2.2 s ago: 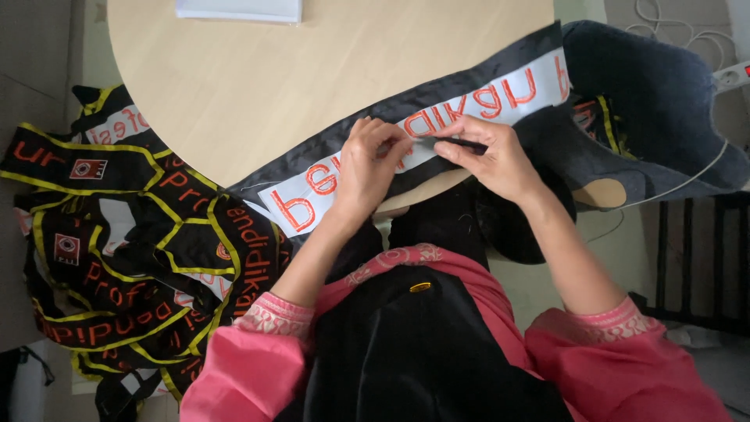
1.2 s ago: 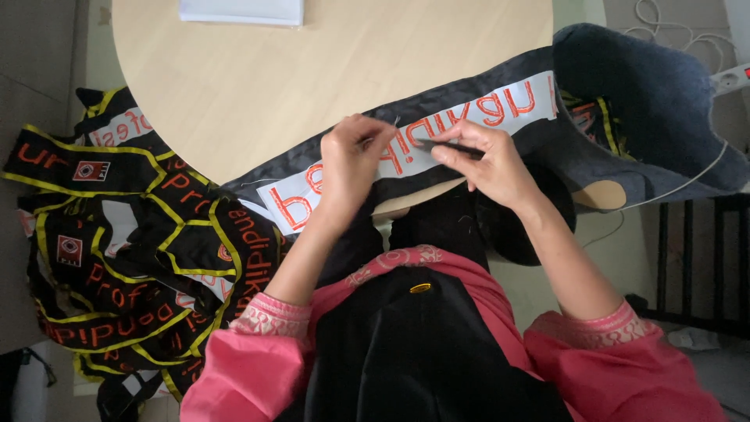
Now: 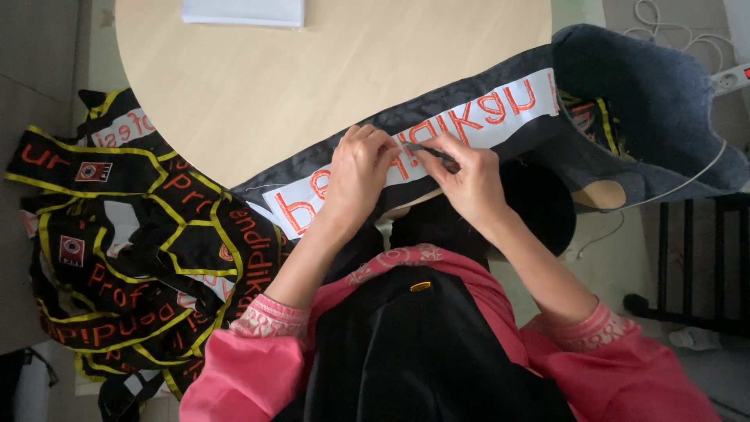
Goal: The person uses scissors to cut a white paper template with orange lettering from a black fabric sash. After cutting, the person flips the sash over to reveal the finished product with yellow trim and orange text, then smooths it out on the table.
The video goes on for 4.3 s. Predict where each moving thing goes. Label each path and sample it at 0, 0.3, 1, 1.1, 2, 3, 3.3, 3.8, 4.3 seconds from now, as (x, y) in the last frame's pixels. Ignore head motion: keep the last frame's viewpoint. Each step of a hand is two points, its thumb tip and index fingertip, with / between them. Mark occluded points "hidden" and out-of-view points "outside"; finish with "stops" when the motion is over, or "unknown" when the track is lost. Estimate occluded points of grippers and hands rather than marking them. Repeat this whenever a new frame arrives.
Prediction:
black sash with white backing and orange lettering: (427, 132) (426, 134) (426, 134) (427, 136) (442, 136) (430, 142) (431, 144) (429, 143) (429, 135)
small black thread scissors: (434, 154) (440, 155) (436, 158) (467, 130) (475, 77) (457, 138) (461, 136) (470, 130) (458, 141)
left hand: (399, 150)/(392, 154) (397, 149)/(389, 150) (394, 142)/(391, 145) (393, 132)/(391, 135) (418, 143)/(421, 133) (426, 146)/(417, 146) (423, 145)/(415, 145) (425, 149)/(417, 143) (424, 139)/(417, 140)
right hand: (415, 157)/(418, 148) (421, 158)/(421, 147) (420, 158)/(417, 148) (452, 130)/(452, 117) (474, 81)/(472, 84) (445, 144)/(445, 134) (447, 139)/(444, 131) (457, 139)/(457, 129) (436, 150)/(436, 136)

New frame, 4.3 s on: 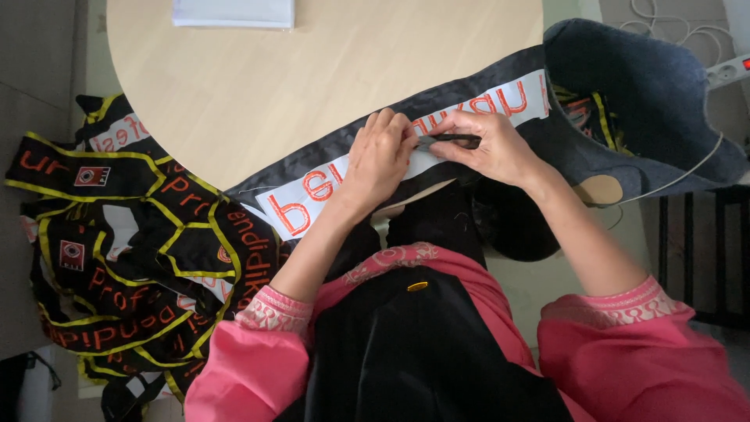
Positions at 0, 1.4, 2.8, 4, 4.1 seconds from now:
black sash with white backing and orange lettering: (420, 134) (446, 128) stops
small black thread scissors: (448, 140) (466, 143) (464, 143) (465, 158) (464, 158)
left hand: (415, 138)/(408, 139) (428, 151)/(425, 144) (425, 151)/(424, 142) (435, 142)/(429, 136) (434, 141)/(430, 136)
right hand: (426, 148)/(426, 134) (454, 146)/(452, 132) (454, 147)/(453, 137) (452, 163)/(465, 155) (451, 163)/(465, 156)

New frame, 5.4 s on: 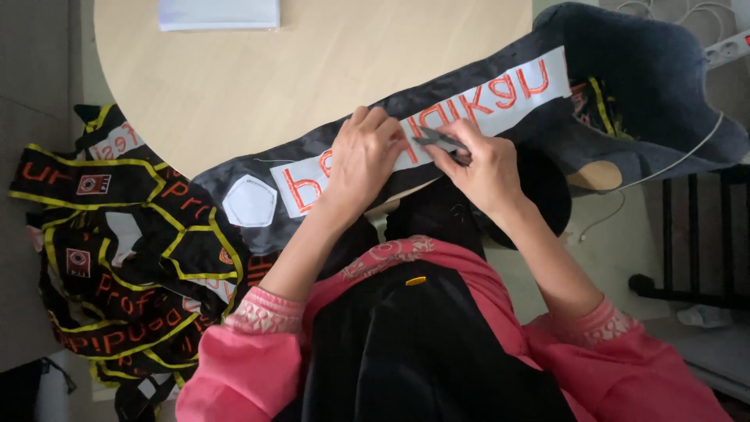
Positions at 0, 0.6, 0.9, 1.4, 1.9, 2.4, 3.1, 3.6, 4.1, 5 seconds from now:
small black thread scissors: (443, 141) (437, 138) (432, 140) (433, 138) (439, 144) (434, 144) (437, 145) (422, 144) (418, 144) (484, 82)
left hand: (405, 143)/(397, 139) (408, 142)/(402, 139) (402, 141)/(403, 139) (381, 140)/(387, 126) (379, 139)/(387, 129) (379, 139)/(386, 129) (376, 136)/(378, 123) (381, 150)/(383, 135) (392, 142)/(387, 142) (481, 196)/(488, 192)
right hand: (426, 148)/(434, 135) (424, 146)/(434, 133) (420, 144)/(432, 138) (419, 142)/(433, 136) (425, 149)/(433, 142) (420, 149)/(430, 145) (419, 143)/(424, 144) (412, 151)/(423, 144) (406, 147)/(419, 140) (459, 86)/(460, 80)

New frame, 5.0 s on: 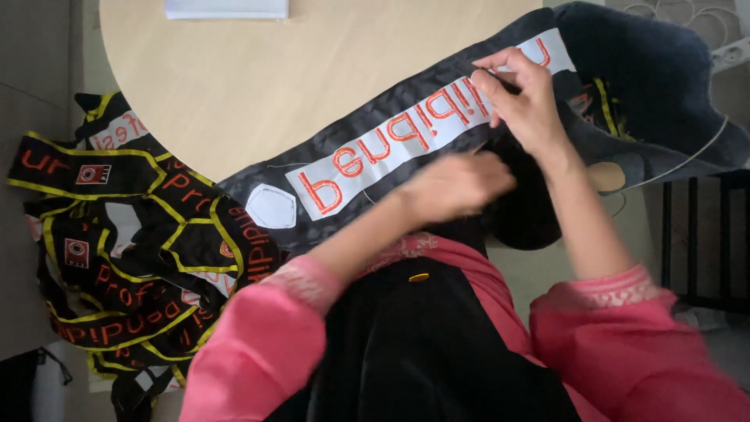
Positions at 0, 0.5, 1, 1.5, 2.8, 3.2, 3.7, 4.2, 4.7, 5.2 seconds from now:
black sash with white backing and orange lettering: (442, 113) (449, 116) (478, 99) (494, 100) (486, 92) stops
small black thread scissors: (498, 77) (498, 79) (496, 83) (498, 100) (465, 121) (460, 123) (454, 133) (447, 133) (445, 136) (438, 134)
left hand: (490, 193)/(497, 190) (436, 193)/(449, 167) (388, 147)/(388, 138) (436, 116)/(427, 119) (423, 106)/(422, 113) (424, 106)/(421, 108) (410, 128)/(408, 126) (416, 132)/(411, 130) (417, 128)/(409, 129) (409, 119)/(407, 119)
right hand: (472, 81)/(474, 75) (471, 77)/(474, 73) (471, 74)/(472, 69) (479, 100)/(484, 92) (448, 128)/(454, 120) (438, 125)/(446, 123) (442, 139)/(450, 131) (437, 140)/(449, 131) (433, 141)/(442, 132) (415, 137)/(421, 131)

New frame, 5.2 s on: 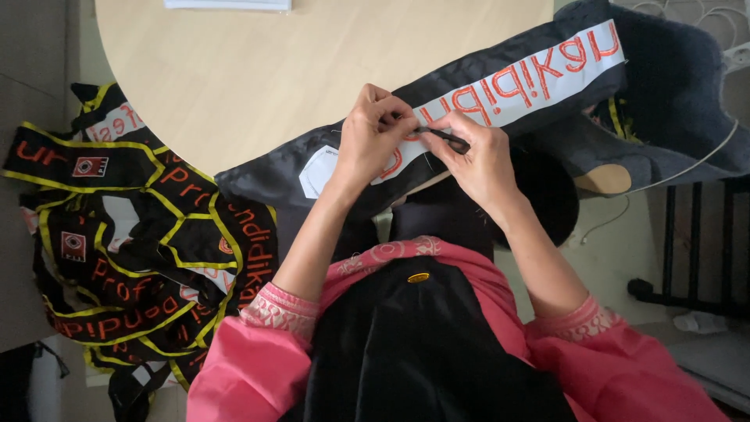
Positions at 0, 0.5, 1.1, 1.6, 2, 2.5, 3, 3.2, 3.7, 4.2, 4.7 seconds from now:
small black thread scissors: (443, 136) (512, 80) (467, 127) (442, 135) (439, 136) (441, 138) (440, 134) (438, 134) (485, 104) (483, 75) (472, 76)
left hand: (413, 120)/(411, 120) (521, 197)/(545, 191) (416, 142)/(408, 129) (404, 139)/(405, 133) (406, 135)/(403, 135) (411, 133)/(411, 139) (403, 124)/(400, 127) (401, 124)/(400, 126) (415, 129)/(420, 138) (494, 178)/(501, 185) (358, 110)/(358, 114)
right hand: (420, 139)/(426, 133) (491, 89)/(490, 82) (456, 139)/(463, 120) (424, 143)/(442, 129) (426, 141)/(439, 127) (426, 138)/(436, 132) (429, 140)/(434, 131) (425, 141)/(431, 131) (463, 105)/(466, 92) (480, 82)/(475, 80) (476, 85)/(470, 82)

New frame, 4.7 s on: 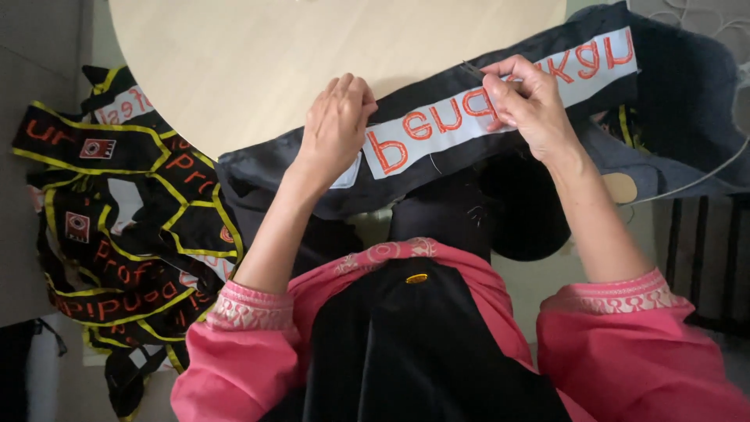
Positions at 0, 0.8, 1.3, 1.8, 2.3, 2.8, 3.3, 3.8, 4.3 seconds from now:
black sash with white backing and orange lettering: (490, 103) (490, 101) (489, 100) (498, 92) (497, 92) (493, 94) (497, 93) (499, 91) (502, 89)
small black thread scissors: (482, 74) (480, 73) (481, 71) (439, 118) (437, 112) (451, 86) (436, 86) (463, 113) (462, 128)
left hand: (365, 103)/(364, 107) (341, 93)/(345, 99) (360, 102)/(358, 106) (377, 91)/(377, 96) (383, 89)/(387, 97) (522, 192)/(538, 183) (427, 157)/(431, 150) (426, 129)/(421, 135) (430, 127)/(428, 125)
right hand: (485, 83)/(479, 80) (485, 83)/(482, 80) (484, 83)/(482, 80) (424, 128)/(426, 115) (418, 116)/(421, 113) (451, 79)/(446, 90) (449, 88)/(444, 94) (457, 122)/(452, 116) (443, 138)/(443, 129)

